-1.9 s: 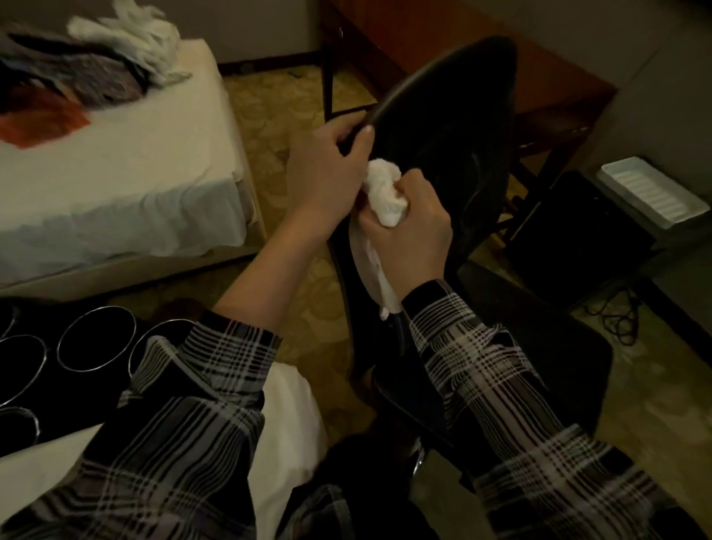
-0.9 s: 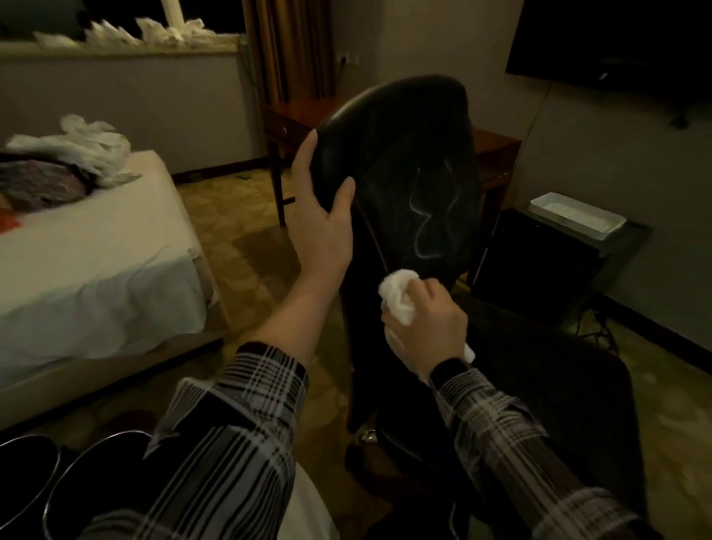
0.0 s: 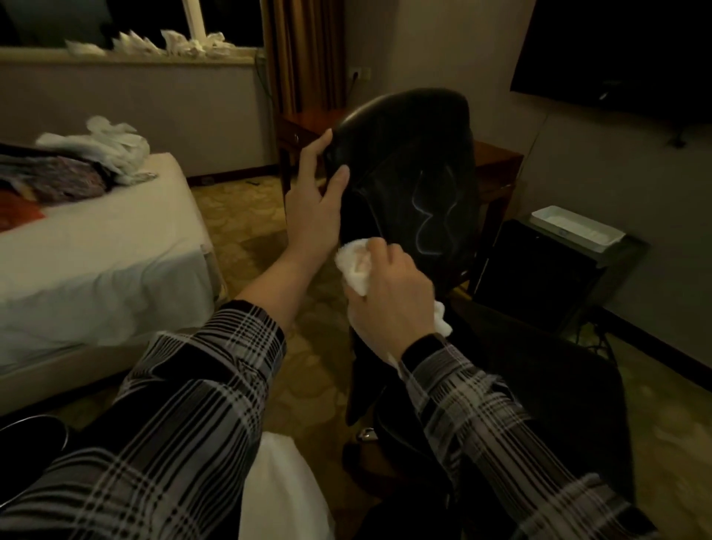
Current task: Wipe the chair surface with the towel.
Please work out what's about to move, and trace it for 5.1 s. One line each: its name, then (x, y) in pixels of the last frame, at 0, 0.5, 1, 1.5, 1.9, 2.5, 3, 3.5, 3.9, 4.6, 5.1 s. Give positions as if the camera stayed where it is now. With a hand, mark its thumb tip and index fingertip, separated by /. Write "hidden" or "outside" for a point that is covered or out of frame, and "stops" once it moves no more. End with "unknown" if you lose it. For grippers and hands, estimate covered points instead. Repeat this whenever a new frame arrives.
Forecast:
white towel: (358, 273) (368, 370) (371, 328) (378, 337) (383, 348) (397, 193) (402, 231) (371, 265) (397, 182) (433, 191) (428, 205)
black leather swivel chair: (439, 295) (434, 309) (426, 318) (429, 309) (426, 306) (437, 274) (461, 252) (452, 252) (451, 231) (449, 245) (467, 243)
left hand: (344, 168)/(331, 137) (346, 180)/(323, 147) (355, 255)/(359, 263) (356, 279)/(351, 271) (355, 277)/(352, 270) (362, 136)/(354, 139) (371, 132)/(366, 139) (372, 131)/(369, 136) (369, 128)/(368, 133) (367, 127)/(363, 130) (426, 113)/(420, 75)
right hand: (353, 286)/(372, 254) (364, 363)/(374, 340) (376, 335)/(378, 316) (367, 328)/(383, 312) (372, 354)/(386, 324) (385, 170)/(399, 153) (390, 237)/(401, 219) (368, 269)/(368, 254) (394, 155)/(407, 155) (441, 160)/(450, 168) (420, 186)/(434, 188)

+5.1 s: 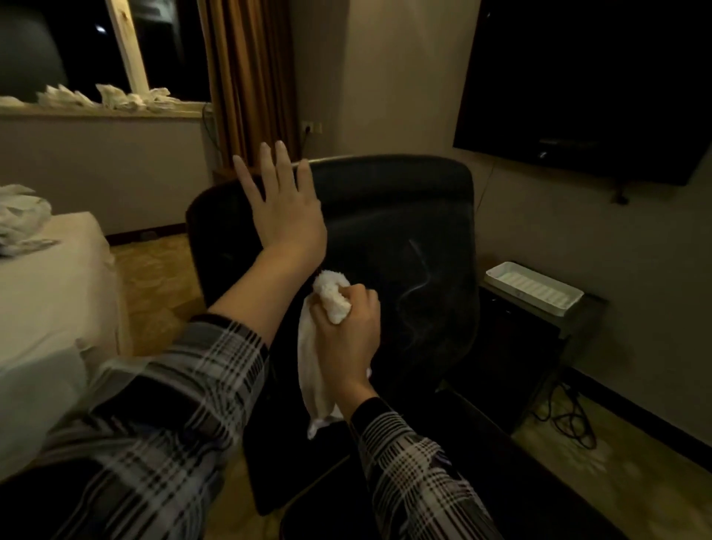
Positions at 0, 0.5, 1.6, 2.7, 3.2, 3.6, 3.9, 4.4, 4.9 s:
white towel: (323, 323) (379, 269) (383, 282) (420, 263) (408, 261) (406, 221) (436, 223) (451, 225) (449, 271)
black leather swivel chair: (384, 373) (346, 346) (347, 348) (363, 326) (362, 316) (362, 295) (393, 265) (417, 271) (412, 290)
left hand: (315, 197)/(300, 148) (314, 188)/(297, 156) (381, 197)/(370, 157) (383, 189)/(390, 181) (395, 194)/(394, 182) (411, 157)/(399, 141) (419, 159)/(387, 168) (434, 190)/(394, 169) (432, 188)/(393, 160)
right hand: (311, 296)/(331, 299) (380, 232)/(395, 238) (377, 261)/(393, 265) (418, 230)/(431, 235) (408, 235)/(422, 240) (406, 193)/(418, 203) (447, 198)/(456, 205) (463, 202)/(470, 210) (460, 249)/(468, 259)

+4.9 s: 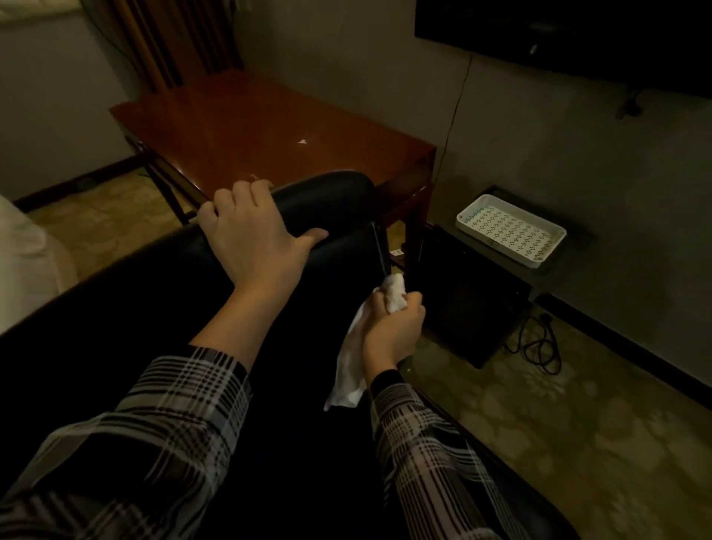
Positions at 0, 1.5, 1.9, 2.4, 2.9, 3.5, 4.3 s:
white towel: (367, 325) (362, 386) (352, 370) (328, 368) (320, 357) (339, 323) outside
black leather swivel chair: (295, 412) (293, 431) (275, 443) (265, 418) (265, 407) (261, 418) (205, 532)
left hand: (327, 225)/(260, 187) (321, 253)/(244, 185) (315, 257)/(237, 190) (330, 264)/(282, 180) (326, 259)/(277, 180) (314, 268)/(268, 185) (147, 408)/(175, 360)
right hand: (383, 290)/(394, 303) (375, 359)/(383, 372) (358, 341)/(372, 357) (316, 353)/(335, 352) (316, 337)/(332, 341) (326, 309)/(347, 309) (124, 517)/outside

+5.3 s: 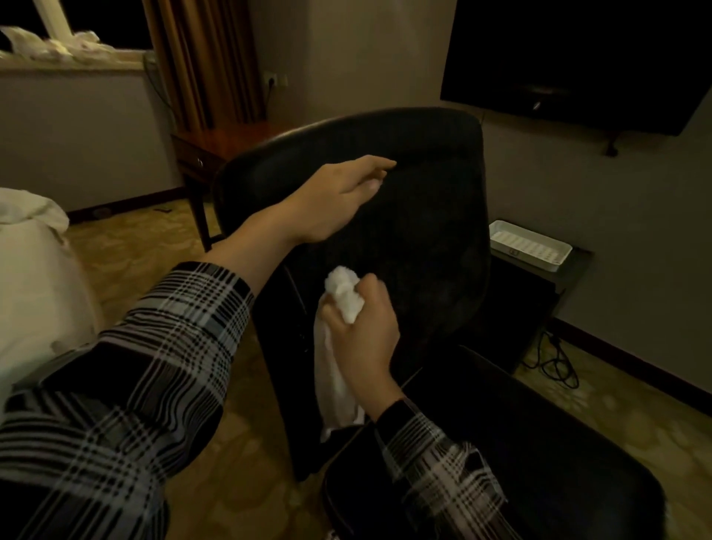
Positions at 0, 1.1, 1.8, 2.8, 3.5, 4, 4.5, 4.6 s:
white towel: (336, 317) (510, 429) (530, 350) (456, 246) (397, 274) (386, 268) (383, 288) (363, 315)
black leather swivel chair: (400, 328) (456, 374) (443, 332) (405, 294) (412, 281) (420, 291) stops
left hand: (374, 180)/(394, 162) (484, 388)/(500, 392) (483, 307)/(484, 276) (454, 180)/(460, 148) (406, 186)/(420, 157) (380, 202)/(384, 163) (376, 203)/(381, 167) (375, 204)/(379, 169)
right hand: (331, 296)/(350, 305) (549, 387)/(479, 394) (536, 331)/(543, 347) (451, 250)/(467, 236) (392, 279)/(400, 266) (385, 272)/(396, 266) (380, 293)/(392, 285) (361, 323)/(366, 310)

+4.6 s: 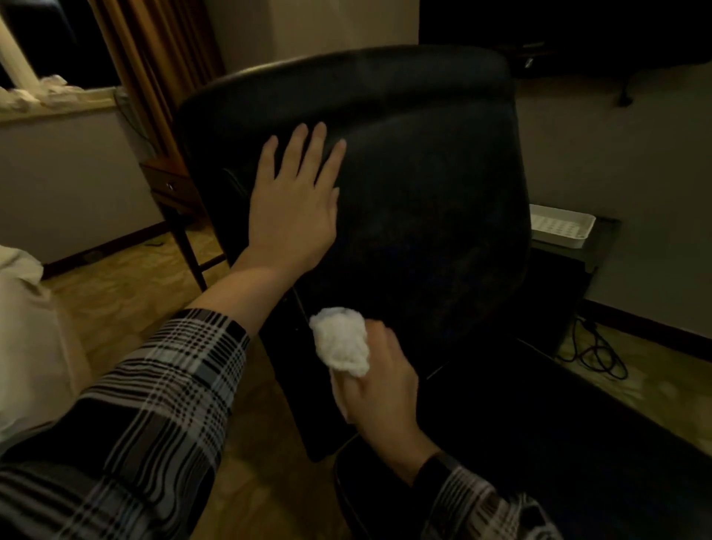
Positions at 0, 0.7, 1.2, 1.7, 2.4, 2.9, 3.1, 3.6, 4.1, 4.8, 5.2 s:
white towel: (340, 341) (363, 382) (443, 299) (427, 299) (376, 324) (366, 394) (398, 367) (520, 268) (511, 290) (445, 284) (435, 266)
black leather swivel chair: (417, 295) (435, 304) (445, 292) (444, 304) (442, 311) (447, 315) (452, 310) (448, 297) (450, 307) (434, 308) (422, 304)
left hand: (333, 185)/(332, 136) (340, 266)/(342, 221) (358, 274)/(352, 232) (351, 264)/(355, 233) (345, 262)/(353, 241) (343, 276)/(362, 249) (374, 283)/(390, 248) (453, 258)/(471, 223) (448, 260)/(470, 223) (450, 244)/(445, 201) (441, 237)/(417, 200)
right hand: (337, 353)/(345, 333) (378, 390)/(373, 355) (441, 310)/(452, 280) (424, 309)/(443, 281) (373, 327)/(375, 314) (369, 402)/(377, 385) (391, 363)/(397, 359) (513, 269)/(532, 264) (503, 286)/(518, 290) (432, 293)/(441, 274) (431, 268)/(436, 259)

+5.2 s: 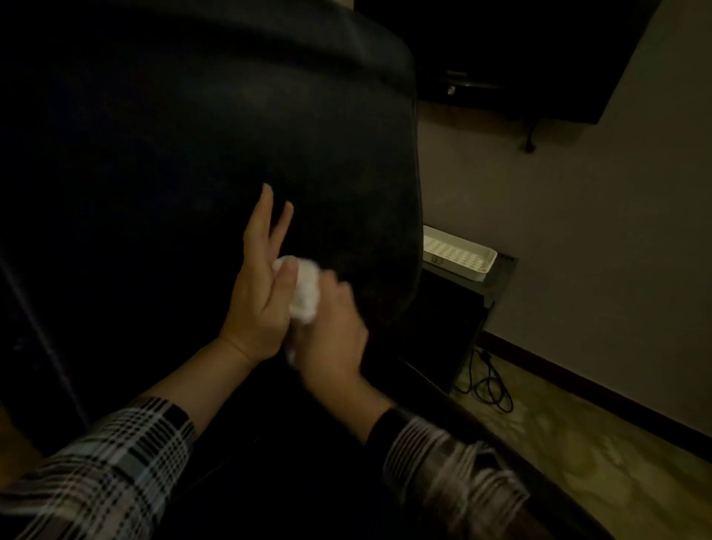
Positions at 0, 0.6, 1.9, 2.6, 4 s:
white towel: (303, 289) (406, 247) (423, 249) (313, 269) (347, 305)
black leather swivel chair: (261, 345) (281, 331) (343, 250) (283, 290) (233, 290)
left hand: (297, 250)/(269, 193) (342, 257)/(333, 208) (443, 149)/(431, 135) (373, 155)/(344, 116) (327, 147)/(286, 102)
right hand: (296, 292)/(306, 280) (393, 241)/(420, 252) (425, 240)/(435, 246) (309, 260)/(339, 253) (338, 291)/(344, 310)

